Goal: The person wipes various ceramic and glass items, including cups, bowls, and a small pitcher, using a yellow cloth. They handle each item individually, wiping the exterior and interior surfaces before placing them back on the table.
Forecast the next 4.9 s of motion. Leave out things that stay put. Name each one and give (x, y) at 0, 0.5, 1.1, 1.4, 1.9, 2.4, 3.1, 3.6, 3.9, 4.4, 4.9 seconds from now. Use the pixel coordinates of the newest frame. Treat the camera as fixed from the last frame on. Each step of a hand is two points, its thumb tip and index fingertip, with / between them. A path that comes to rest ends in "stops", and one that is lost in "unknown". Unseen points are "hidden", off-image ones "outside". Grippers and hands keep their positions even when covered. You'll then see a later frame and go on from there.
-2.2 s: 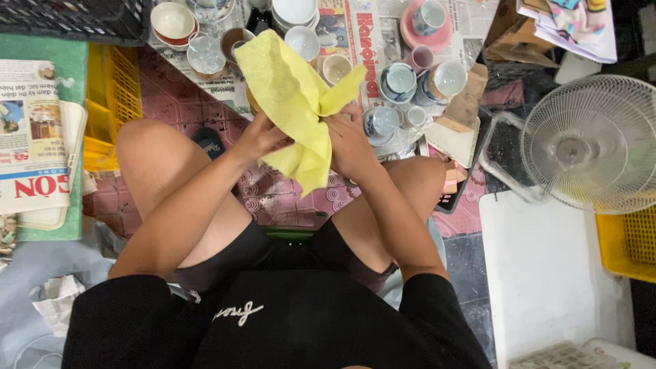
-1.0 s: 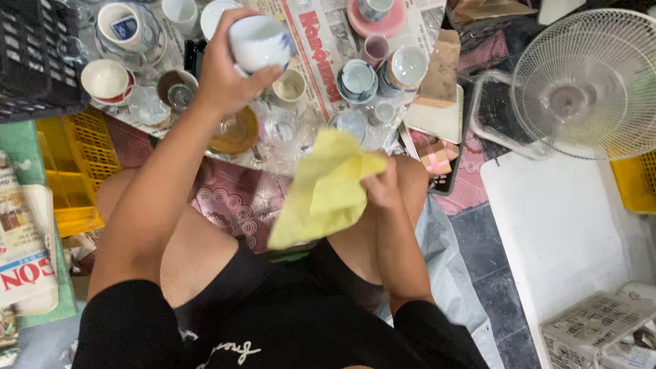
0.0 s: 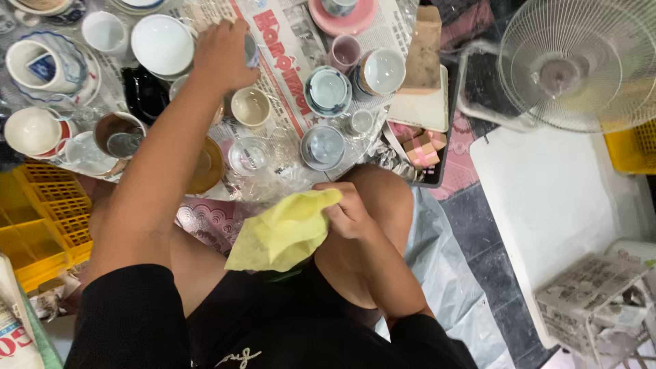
yellow cloth: (284, 231) (282, 223) (262, 220) (267, 192) (195, 338) (199, 342) (237, 293) (238, 283) (249, 268) (256, 218) (243, 223)
white teacup with blue pattern: (249, 50) (227, 54) stops
white cup with blue stripes: (327, 88) (326, 88) (263, 93) (187, 234) (220, 262) (238, 258) (235, 274) (233, 287) (231, 295) (250, 226) (245, 229)
left hand: (252, 69)/(242, 28) (330, 112)/(323, 63) (234, 116)/(243, 55) (157, 265)/(196, 196) (213, 292)/(223, 258) (223, 287)/(224, 264) (214, 295)/(229, 257) (230, 305)/(231, 270) (246, 308)/(223, 290) (216, 229)/(254, 224) (231, 224)/(250, 217)
right hand: (326, 204)/(314, 205) (330, 197)/(314, 194) (315, 182)/(315, 194) (319, 169)/(309, 178) (243, 344)/(218, 321) (243, 352)/(231, 345) (249, 313)/(241, 305) (261, 290)/(246, 286) (261, 275)/(244, 273) (266, 233)/(256, 228) (259, 237)/(249, 232)

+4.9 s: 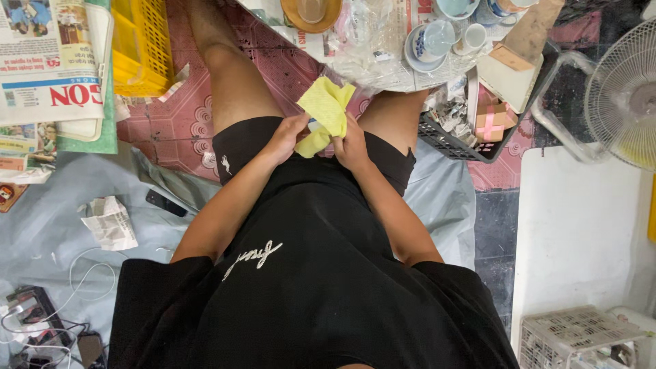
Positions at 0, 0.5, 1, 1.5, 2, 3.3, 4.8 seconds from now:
left hand: (304, 116)/(319, 121) (315, 125)/(319, 105) (310, 121)/(320, 122) (307, 118)/(323, 123) (309, 118)/(329, 129) (311, 123)/(316, 117) (308, 130)/(312, 124)

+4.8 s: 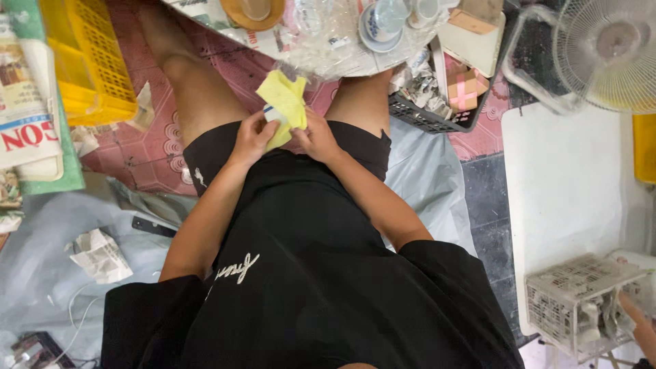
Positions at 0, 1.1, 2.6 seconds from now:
yellow cloth: (284, 105) (247, 128) (270, 130)
left hand: (277, 122)/(281, 116) (245, 120)/(256, 105) (257, 146)/(280, 113)
right hand: (294, 129)/(287, 116) (296, 140)/(281, 93) (295, 102)/(293, 91)

